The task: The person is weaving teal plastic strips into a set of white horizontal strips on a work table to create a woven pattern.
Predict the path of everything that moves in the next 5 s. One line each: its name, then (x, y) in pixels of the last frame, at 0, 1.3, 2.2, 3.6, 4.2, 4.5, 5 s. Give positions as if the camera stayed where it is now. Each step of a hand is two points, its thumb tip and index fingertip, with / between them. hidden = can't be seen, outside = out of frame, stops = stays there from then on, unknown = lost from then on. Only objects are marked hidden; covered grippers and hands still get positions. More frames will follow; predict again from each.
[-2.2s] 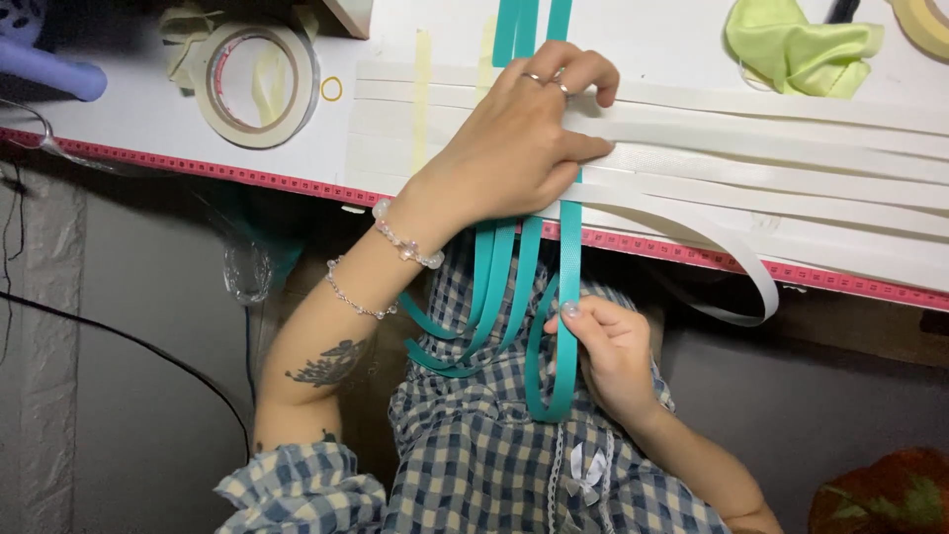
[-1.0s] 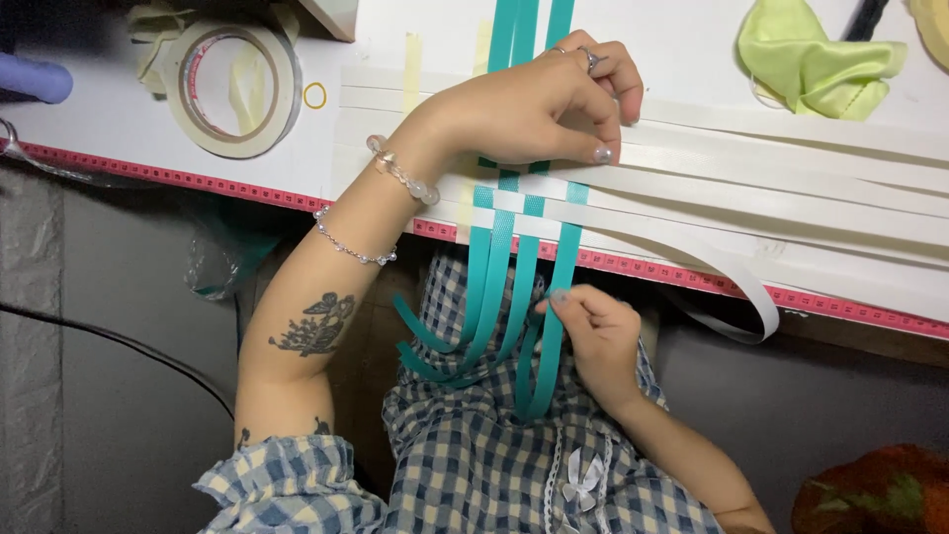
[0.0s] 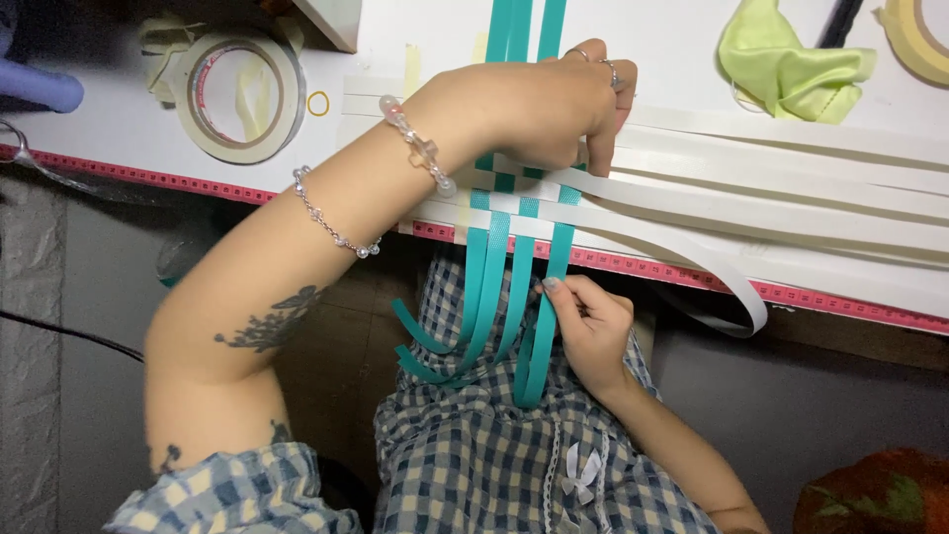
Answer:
teal plastic strip: (559, 261) (553, 262) (553, 262) (538, 251) (543, 253) (550, 235) (549, 231)
white plastic strip: (741, 212) (771, 215) (613, 149) stops
left hand: (558, 139)/(590, 180) (568, 142)/(571, 177) (561, 130)/(563, 160) (552, 92)/(584, 105) (534, 138)/(559, 110) (570, 234)/(548, 161) (600, 228)/(566, 128)
right hand: (550, 283)/(538, 289) (549, 284)/(537, 290) (550, 286)/(538, 293) (530, 274)/(535, 323) (569, 357)/(557, 349) (706, 215)/(690, 226) (641, 154)/(657, 130)

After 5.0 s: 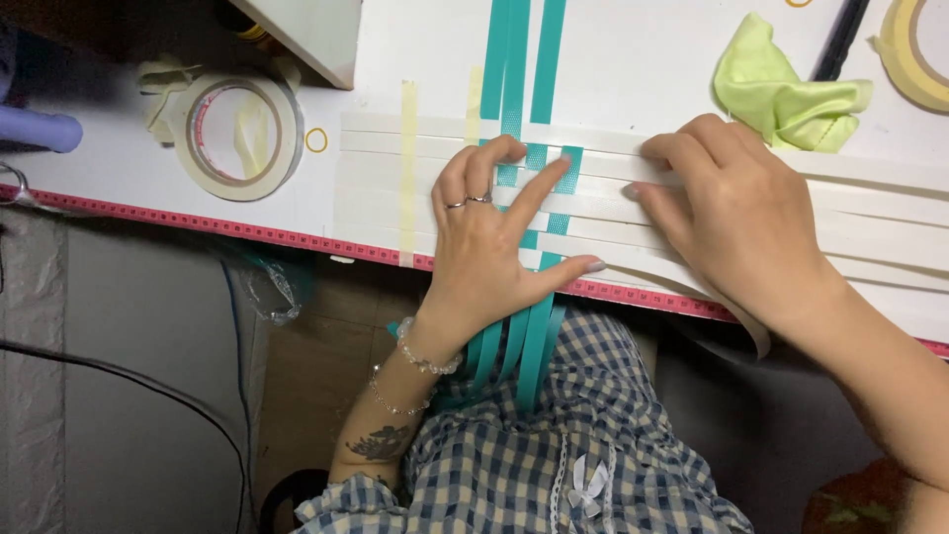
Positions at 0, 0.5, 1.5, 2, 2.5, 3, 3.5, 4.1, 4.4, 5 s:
teal plastic strip: (550, 261) (553, 260) (553, 260) (553, 260) (553, 260) (553, 260) (554, 259) (557, 255) (556, 257) (571, 229)
white plastic strip: (615, 166) (606, 169) (800, 132) (808, 198) (632, 195) (628, 208) (685, 270) (690, 271) (690, 274) (705, 342)
white plastic strip: (615, 142) (615, 142) (803, 104) (797, 157) (797, 157) (797, 157) (797, 157) (797, 157) (788, 147) (888, 166)
left hand: (602, 257)/(565, 160) (602, 259)/(565, 156) (598, 256)/(569, 189) (596, 258)/(550, 184) (600, 257)/(561, 181) (600, 256)/(566, 177) (599, 256)/(572, 192) (600, 257)/(569, 188) (598, 256)/(565, 190) (596, 262)/(562, 195)
right hand: (640, 181)/(656, 158) (638, 170)/(648, 149) (631, 102)/(620, 122) (619, 158)/(611, 169) (618, 139)/(602, 166) (610, 171)/(604, 161) (578, 207)/(596, 156) (582, 177)/(590, 168) (593, 142)/(597, 130) (601, 176)/(579, 159)

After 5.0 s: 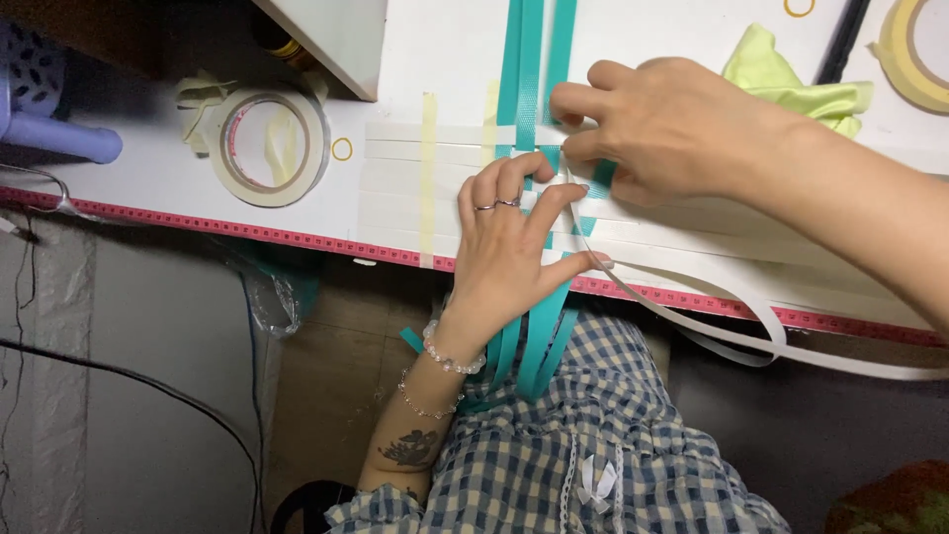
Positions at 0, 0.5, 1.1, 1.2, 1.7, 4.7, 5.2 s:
teal plastic strip: (586, 227) (588, 231) (574, 228) (577, 225) (583, 223) (642, 274) (610, 327)
white plastic strip: (719, 334) (723, 331) (809, 199) stops
white plastic strip: (890, 159) (901, 149) (808, 170) stops
left hand: (610, 260)/(576, 195) (609, 262)/(580, 195) (614, 261)/(583, 178) (612, 261)/(586, 181) (606, 259)/(564, 210) (495, 436)/(498, 473) (499, 509)/outside
right hand: (613, 178)/(591, 162) (626, 182)/(632, 178) (574, 105)/(566, 82) (581, 68)/(575, 52) (595, 27)/outside unknown

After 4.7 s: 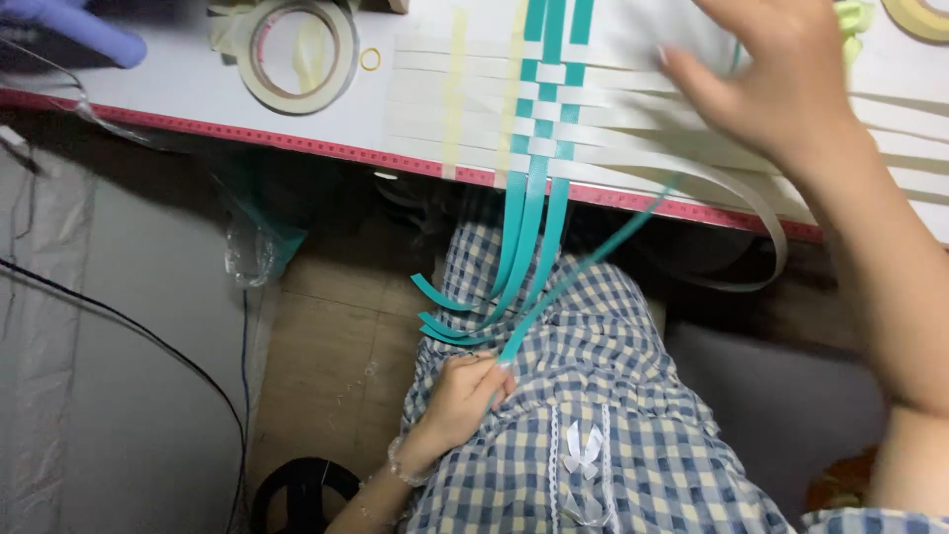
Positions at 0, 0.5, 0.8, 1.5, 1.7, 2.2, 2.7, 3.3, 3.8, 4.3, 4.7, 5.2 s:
teal plastic strip: (652, 205) (621, 216) (627, 225) (570, 219) (576, 221) (573, 211) (566, 203) (565, 216) (580, 219) (568, 211) (563, 211) (562, 200)
left hand: (501, 366)/(502, 403) (507, 422)/(518, 465) (554, 398)/(567, 377) (551, 354)/(562, 372) (569, 358)/(577, 376) (554, 343)/(563, 362) (544, 344)/(550, 359) (509, 234)/(512, 223) (565, 221)/(594, 54) (549, 208)/(573, 43) (551, 207)/(576, 34) (567, 226)/(591, 57)

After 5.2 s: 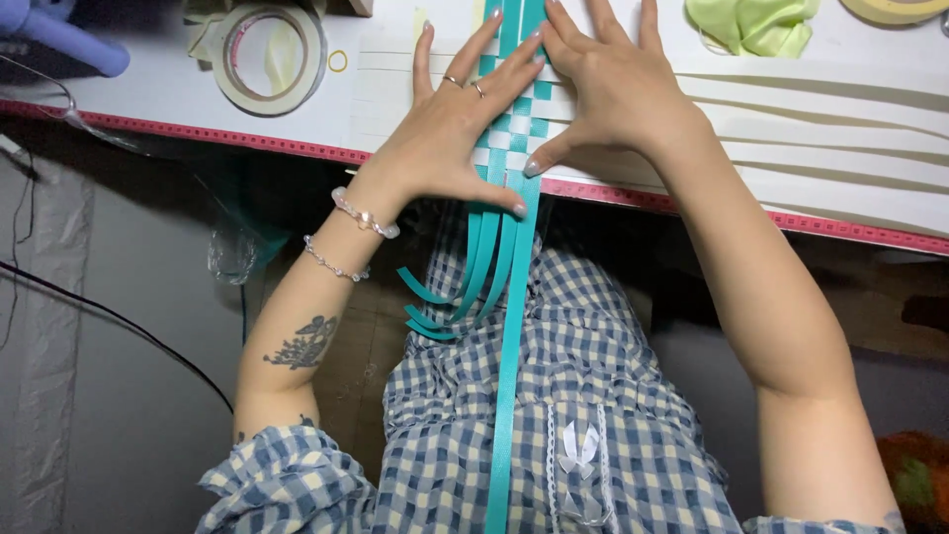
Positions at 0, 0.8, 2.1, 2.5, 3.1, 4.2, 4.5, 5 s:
teal plastic strip: (529, 196) (527, 219) hidden hidden (541, 188) stops
long white plastic strip: (623, 171) (623, 171) (623, 171) (623, 171) (623, 171) (746, 180) (763, 181) (734, 178)
left hand: (532, 220)/(545, 55) (543, 211)/(564, 63) (543, 219)/(558, 65) (545, 218)/(560, 64) (548, 209)/(559, 56) (559, 195)/(587, 48) (563, 198)/(599, 52) (565, 198)/(603, 52)
right hand: (531, 176)/(543, 18) (563, 149)/(580, 36) unknown

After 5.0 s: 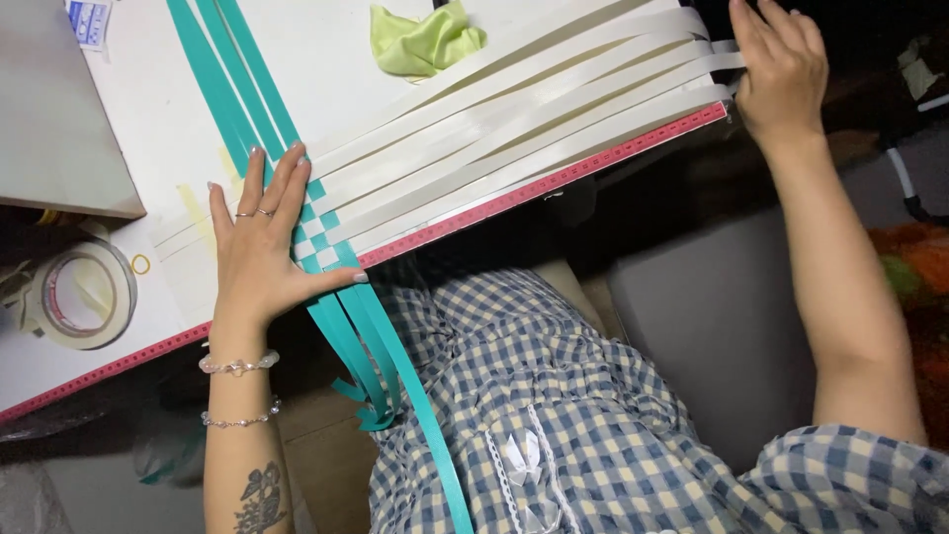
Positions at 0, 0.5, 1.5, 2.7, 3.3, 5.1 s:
long white plastic strip: (549, 148) (522, 153) stops
left hand: (367, 279)/(309, 158) (367, 279)/(310, 160) (338, 275)/(265, 180) (198, 395)/(181, 396) (205, 400)/(198, 398) outside
right hand: (763, 51)/outside (717, 108)/(683, 84) (564, 279)/(550, 263) (482, 351)/(466, 337) (474, 345)/(460, 332) (469, 396)/(496, 350)

